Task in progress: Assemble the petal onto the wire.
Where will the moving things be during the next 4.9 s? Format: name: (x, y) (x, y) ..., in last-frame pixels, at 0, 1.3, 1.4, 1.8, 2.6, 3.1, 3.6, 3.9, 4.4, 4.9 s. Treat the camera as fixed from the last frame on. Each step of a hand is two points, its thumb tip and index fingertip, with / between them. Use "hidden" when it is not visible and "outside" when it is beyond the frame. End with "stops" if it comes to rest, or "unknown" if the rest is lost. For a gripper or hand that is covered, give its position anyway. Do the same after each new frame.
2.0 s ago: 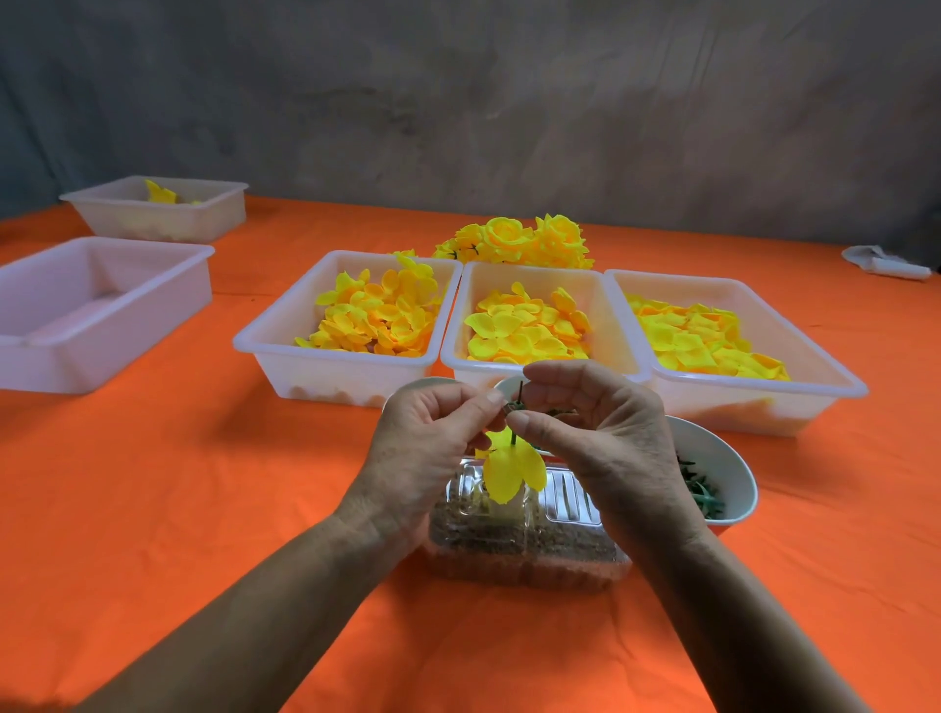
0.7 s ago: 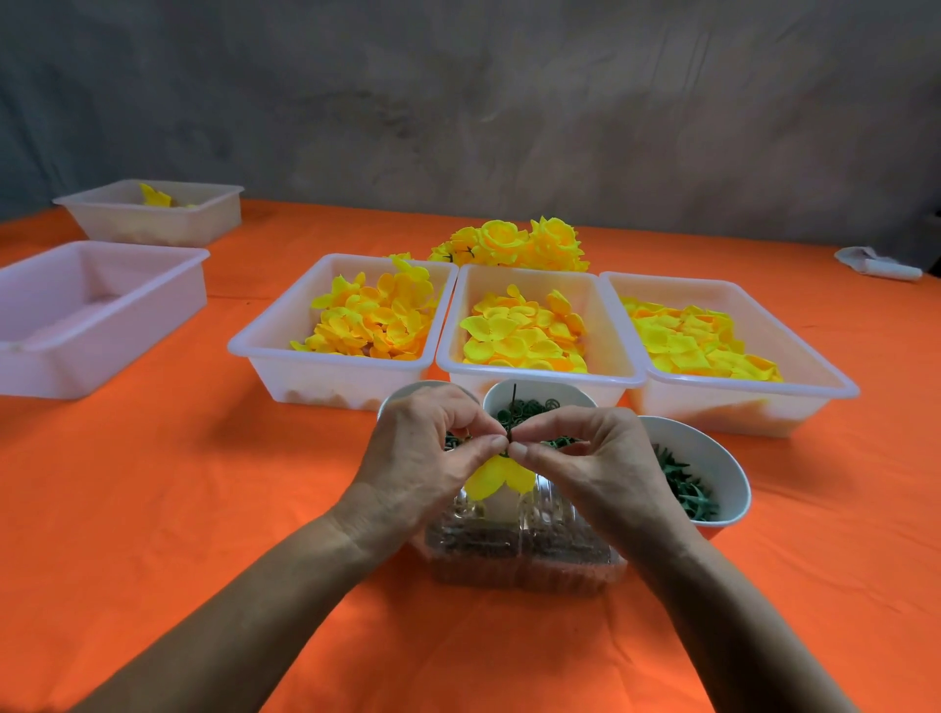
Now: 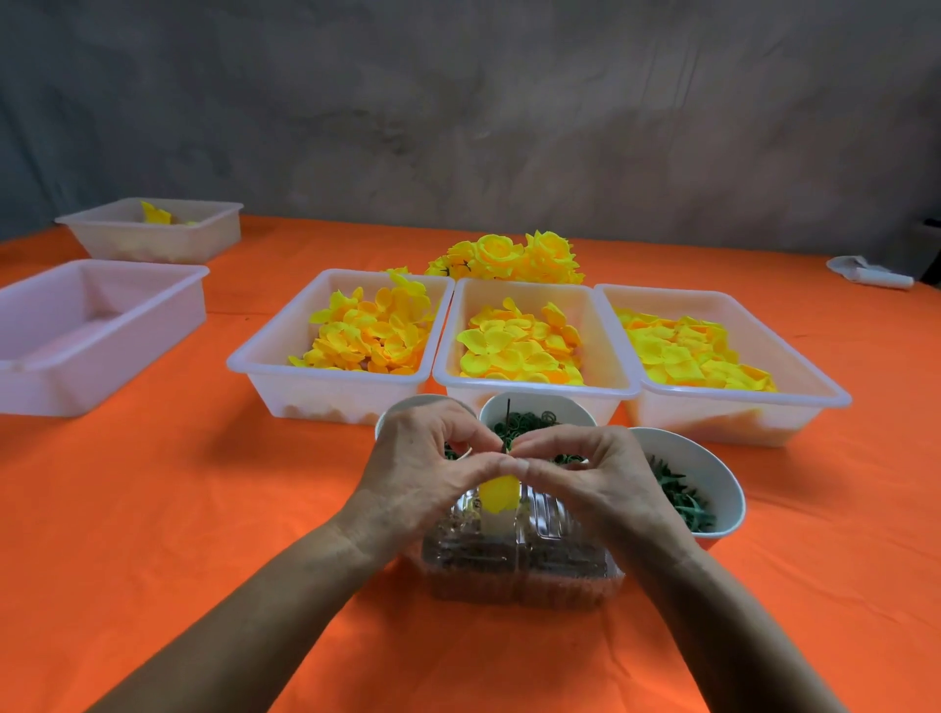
yellow rounded four-lobed petal: (507, 357) (492, 326) (513, 324) (572, 325) (534, 318) (547, 324) (565, 359) (534, 340) (516, 364) (519, 364)
left hand: (521, 460)/(505, 451) (523, 456)/(501, 461) (522, 457)/(500, 461) (520, 457)/(498, 461) (523, 455)/(504, 454) (518, 461)/(499, 463) (513, 408)/(506, 413) (533, 313)/(520, 342) (508, 358)/(508, 360) (515, 362)/(508, 358)
right hand: (501, 462)/(506, 462) (491, 340)/(491, 360) (507, 328)/(511, 322) (553, 317)/(563, 313) (560, 289)/(543, 316) (562, 309)/(561, 313) (558, 361)/(552, 345) (530, 338)/(519, 323) (524, 381)/(497, 359) (520, 367)/(501, 362)

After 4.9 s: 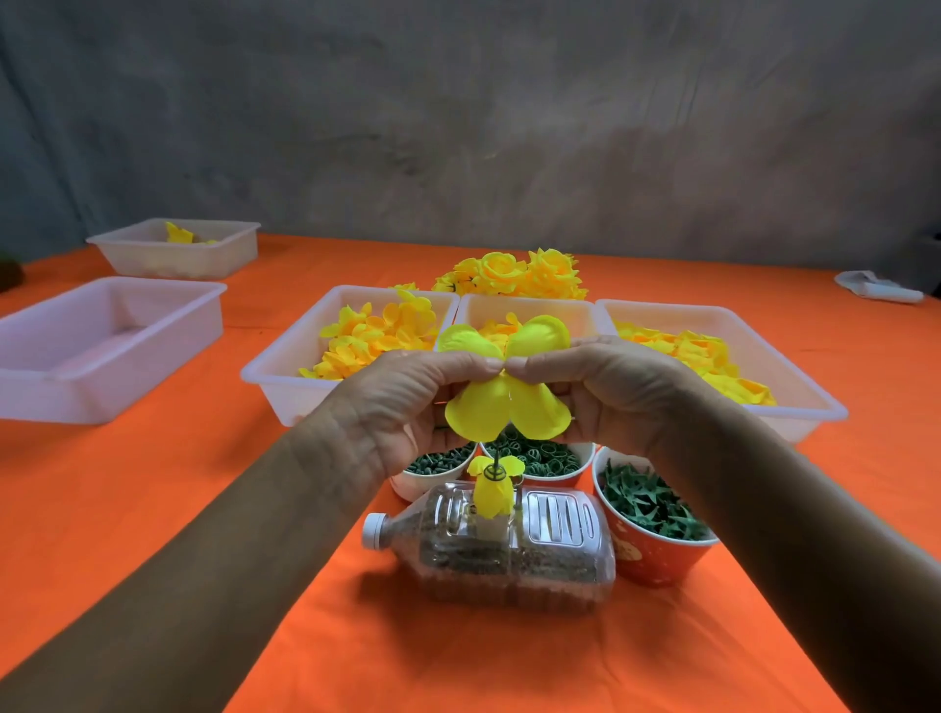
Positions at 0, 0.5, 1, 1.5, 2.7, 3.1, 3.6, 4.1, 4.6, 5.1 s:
yellow rounded four-lobed petal: (504, 375) (498, 408) (499, 412) (495, 415) (498, 418) (498, 418) (496, 416) (497, 428) (499, 444) (499, 453)
left hand: (504, 373)/(500, 370) (498, 404)/(498, 402) (500, 409)/(499, 407) (500, 418)/(504, 413) (495, 412)/(502, 409) (496, 418)/(511, 410) (494, 419)/(507, 408) (490, 412)/(505, 408) (488, 441)/(491, 431) (485, 445)/(487, 431)
right hand: (508, 378)/(494, 373) (492, 407)/(482, 415) (492, 408)/(477, 412) (496, 415)/(483, 419) (496, 419)/(485, 415) (494, 409)/(481, 412) (498, 418)/(477, 419) (496, 417)/(486, 424) (499, 445)/(494, 433) (499, 443)/(488, 425)

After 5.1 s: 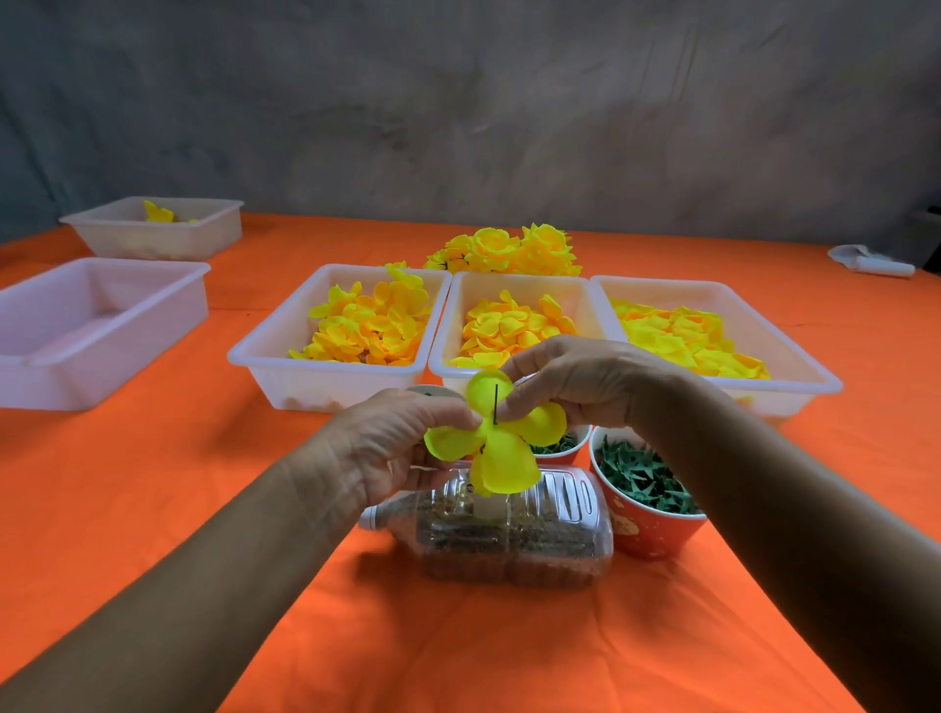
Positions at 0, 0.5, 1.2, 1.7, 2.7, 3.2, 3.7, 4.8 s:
wire stem with yellow flower bud: (485, 478) (485, 478) (485, 478) (495, 419) (493, 431) (492, 429) (487, 430) (483, 424)
yellow rounded four-lobed petal: (496, 431) (494, 443) (492, 456) stops
yellow rounded four-lobed petal: hidden hidden hidden hidden (469, 361) (476, 365) (478, 361) (523, 295)
left hand: (482, 423)/(483, 409) (480, 443)/(480, 426) (479, 452)/(454, 453) (487, 453)/(491, 415) (512, 443)/(491, 446) stops
right hand: (496, 421)/(484, 403) (496, 434)/(480, 420) (500, 446)/(485, 428) (499, 449)/(493, 425) (481, 356)/(500, 367) (490, 366)/(498, 360) (492, 352)/(489, 356) (545, 295)/(549, 304)

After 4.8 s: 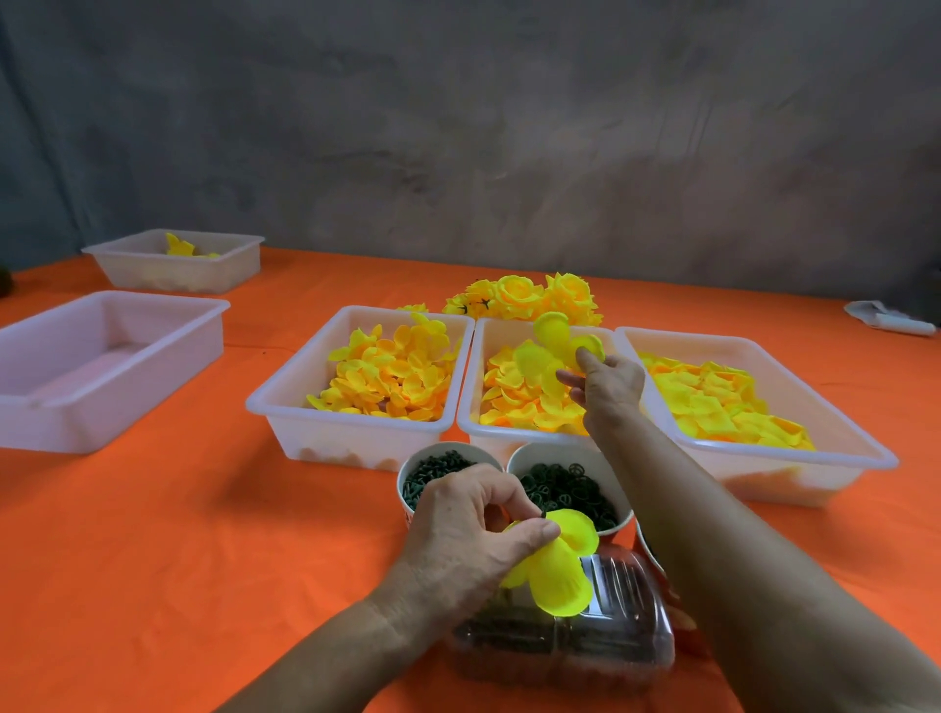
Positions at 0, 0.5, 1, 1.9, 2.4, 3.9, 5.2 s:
wire stem with yellow flower bud: (545, 515) (559, 520) (571, 586) stops
yellow rounded four-lobed petal: (556, 350) (582, 378) (601, 410) (547, 430) (550, 455) (544, 493) (540, 533)
left hand: (562, 523)/(543, 532) (555, 530)/(545, 530) (511, 443)/(526, 460) (547, 428)/(540, 418) (557, 442)/(544, 436) (539, 475)/(541, 471) (532, 517)/(523, 510)
right hand: (578, 351)/(584, 361) (592, 383)/(599, 373) (622, 406)/(617, 387) (610, 408)/(572, 408) (561, 451)/(564, 423) (543, 478)/(528, 464) (542, 521)/(543, 500)

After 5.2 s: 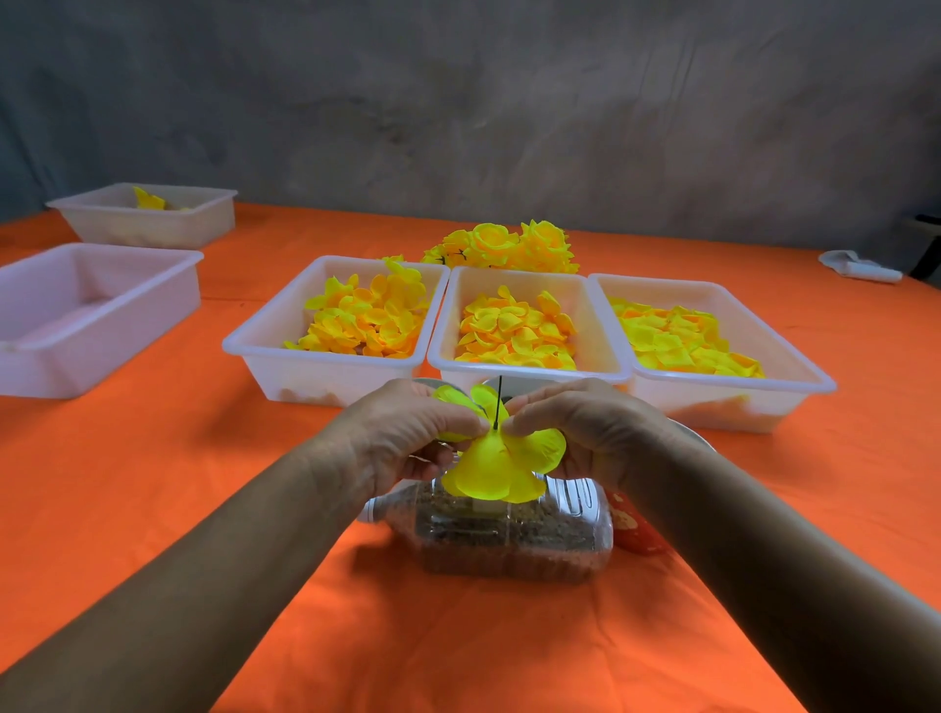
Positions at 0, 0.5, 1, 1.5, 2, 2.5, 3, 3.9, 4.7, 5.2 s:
yellow rounded four-lobed petal: (512, 485) (512, 485) (512, 485) (509, 486) (515, 481) (521, 479) (520, 476) (518, 476) (490, 467) (490, 467)
yellow petal with squared lobes: hidden hidden hidden hidden (683, 339) (683, 339) (672, 320) (688, 264) (559, 274) (534, 244)
left hand: (488, 430)/(478, 423) (489, 439)/(476, 433) (496, 438)/(515, 400) (504, 444)/(500, 435) (506, 444)/(496, 444) (507, 445)/(499, 446) (507, 444)/(498, 444) (513, 444)/(498, 440) (478, 418)/(494, 398) (520, 320)/(484, 358)
right hand: (498, 435)/(499, 417) (496, 445)/(498, 425) (495, 440)/(499, 428) (511, 450)/(514, 427) (539, 455)/(547, 435) (666, 357)/(656, 362) (678, 348)/(669, 347) (663, 316)/(668, 294) (575, 335)/(562, 319) (536, 351)/(524, 333)

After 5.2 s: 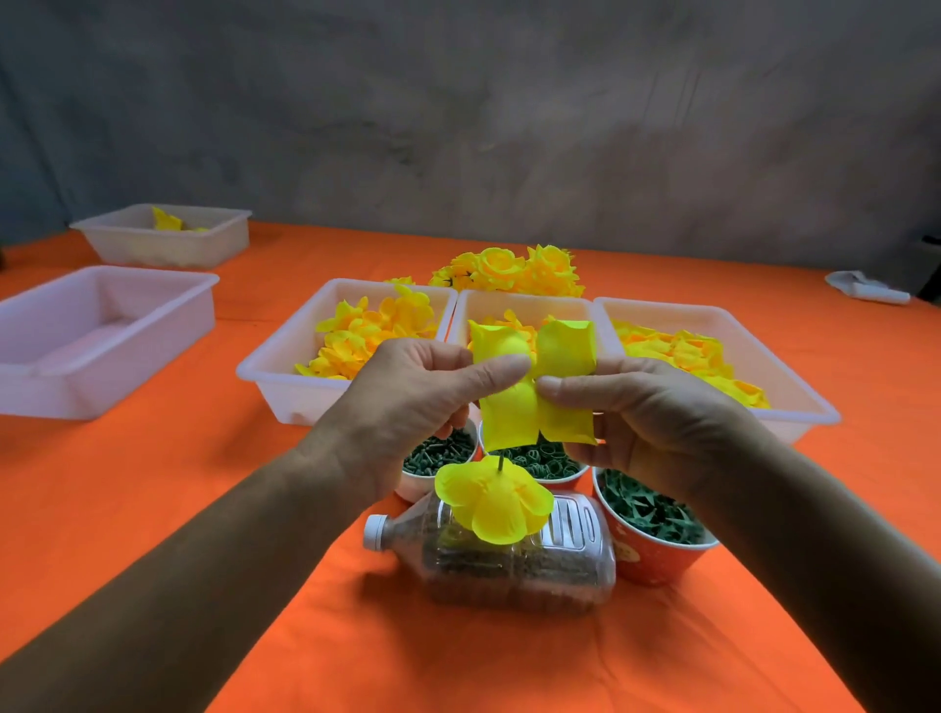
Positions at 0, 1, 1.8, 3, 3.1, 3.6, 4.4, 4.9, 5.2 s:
yellow petal with squared lobes: (534, 381) (509, 411) (503, 406) (506, 414) (505, 415) (502, 417) (499, 422) (495, 434) (496, 443)
left hand: (524, 370)/(490, 397) (498, 421)/(497, 413) (507, 417)/(512, 424) (507, 424)/(510, 417) (504, 425)/(520, 425) (509, 431)/(513, 414) (504, 440)/(513, 423) (498, 431)/(500, 420) (500, 427)/(505, 414)
right hand: (540, 398)/(528, 376) (500, 424)/(505, 419) (496, 418)/(495, 416) (496, 420)/(502, 416) (499, 421)/(504, 415) (515, 431)/(507, 416) (499, 427)/(501, 418) (503, 431)/(507, 423) (507, 434)/(516, 424)

